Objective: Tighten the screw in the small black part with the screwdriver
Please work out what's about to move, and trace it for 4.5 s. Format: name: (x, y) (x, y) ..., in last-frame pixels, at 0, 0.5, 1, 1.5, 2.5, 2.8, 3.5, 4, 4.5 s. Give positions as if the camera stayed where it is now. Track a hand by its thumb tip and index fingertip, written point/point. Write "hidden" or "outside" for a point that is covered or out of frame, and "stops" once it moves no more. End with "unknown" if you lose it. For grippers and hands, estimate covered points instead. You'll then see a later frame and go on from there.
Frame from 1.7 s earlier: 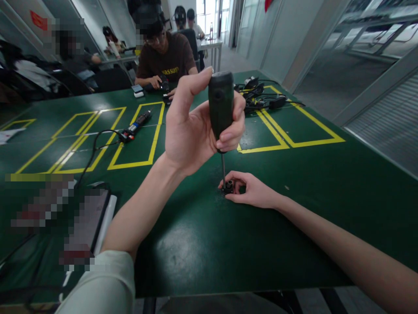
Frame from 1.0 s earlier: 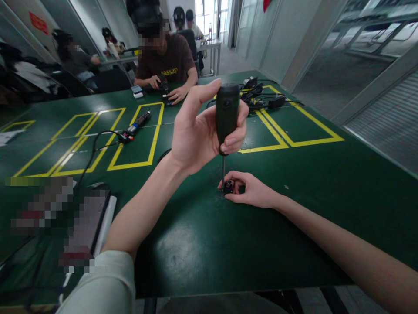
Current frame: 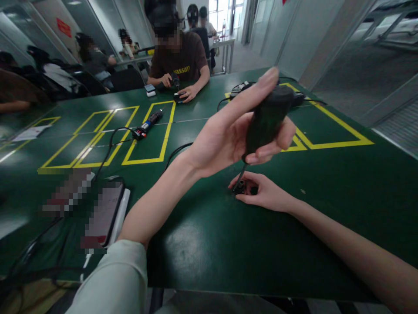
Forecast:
screwdriver with dark green handle: (261, 129) (260, 130) (257, 129) (252, 128) (255, 126) (248, 129) (250, 132) (252, 129) (248, 126)
left hand: (294, 52)/(280, 147) (295, 73)/(307, 141) (280, 55)/(290, 133) (271, 42)/(296, 124) (270, 53)/(291, 118) (256, 50)/(265, 120) (291, 99)/(272, 124) (269, 38)/(265, 132) (250, 37)/(253, 130)

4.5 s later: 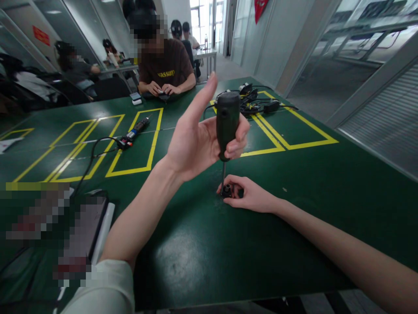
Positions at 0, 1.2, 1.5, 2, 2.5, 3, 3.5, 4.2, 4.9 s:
left hand: (220, 56)/(232, 138) (220, 62)/(244, 134) (228, 66)/(247, 132) (224, 64)/(243, 136) (248, 65)/(241, 147) (221, 58)/(237, 138) (231, 64)/(252, 140) (225, 56)/(241, 140) (218, 65)/(243, 135)

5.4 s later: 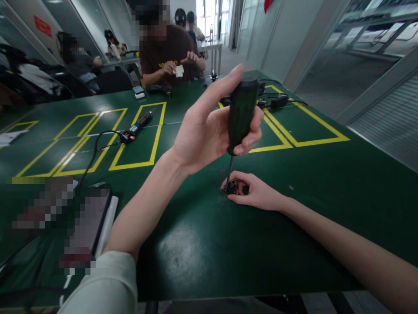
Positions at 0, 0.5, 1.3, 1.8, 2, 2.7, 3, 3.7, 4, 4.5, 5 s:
left hand: (237, 46)/(253, 127) (250, 44)/(257, 130) (248, 41)/(251, 131) (262, 33)/(248, 127) (256, 44)/(245, 124) (256, 35)/(249, 126) (235, 30)/(252, 131) (238, 38)/(255, 123) (248, 35)/(252, 122) (266, 44)/(252, 129) (265, 33)/(258, 130)

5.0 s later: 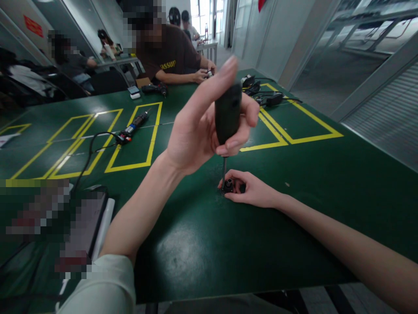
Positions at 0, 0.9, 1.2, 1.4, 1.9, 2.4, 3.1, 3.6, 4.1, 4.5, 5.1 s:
screwdriver with dark green handle: (227, 122) (230, 123) (231, 123) (232, 123) (231, 123) (232, 123) (235, 122) (236, 120) (234, 121) stops
left hand: (253, 30)/(251, 128) (241, 37)/(246, 121) (238, 34)/(259, 119) (235, 35)/(250, 124) (254, 42)/(247, 128) (242, 44)/(248, 123) (241, 54)/(251, 127) (234, 51)/(246, 128) (233, 32)/(251, 124) (241, 31)/(250, 128) (257, 34)/(245, 129)

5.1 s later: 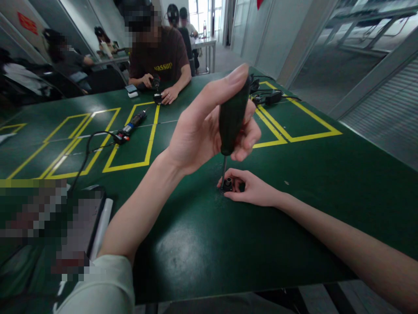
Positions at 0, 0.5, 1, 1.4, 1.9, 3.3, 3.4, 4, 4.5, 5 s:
screwdriver with dark green handle: (232, 120) (237, 120) (233, 118) (229, 121) (228, 120) (230, 119) (238, 119) (242, 120) stops
left hand: (257, 26)/(244, 127) (243, 20)/(247, 131) (226, 21)/(243, 142) unknown

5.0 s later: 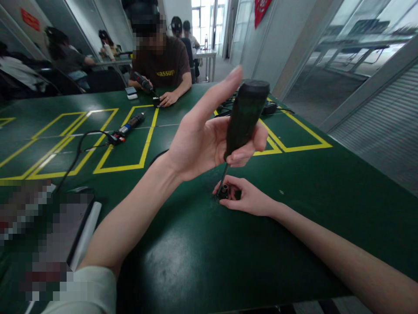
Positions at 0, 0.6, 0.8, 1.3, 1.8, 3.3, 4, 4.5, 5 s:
screwdriver with dark green handle: (242, 127) (238, 126) (243, 128) (226, 124) (226, 126) (237, 121) (231, 131) (232, 129) (235, 128)
left hand: (248, 44)/(256, 146) (246, 45)/(249, 143) (254, 40)/(256, 156) (222, 18)/(222, 142) (244, 20)/(241, 137) (288, 106)/(261, 132) (255, 26)/(245, 139) (243, 31)/(247, 135) (236, 24)/(249, 136)

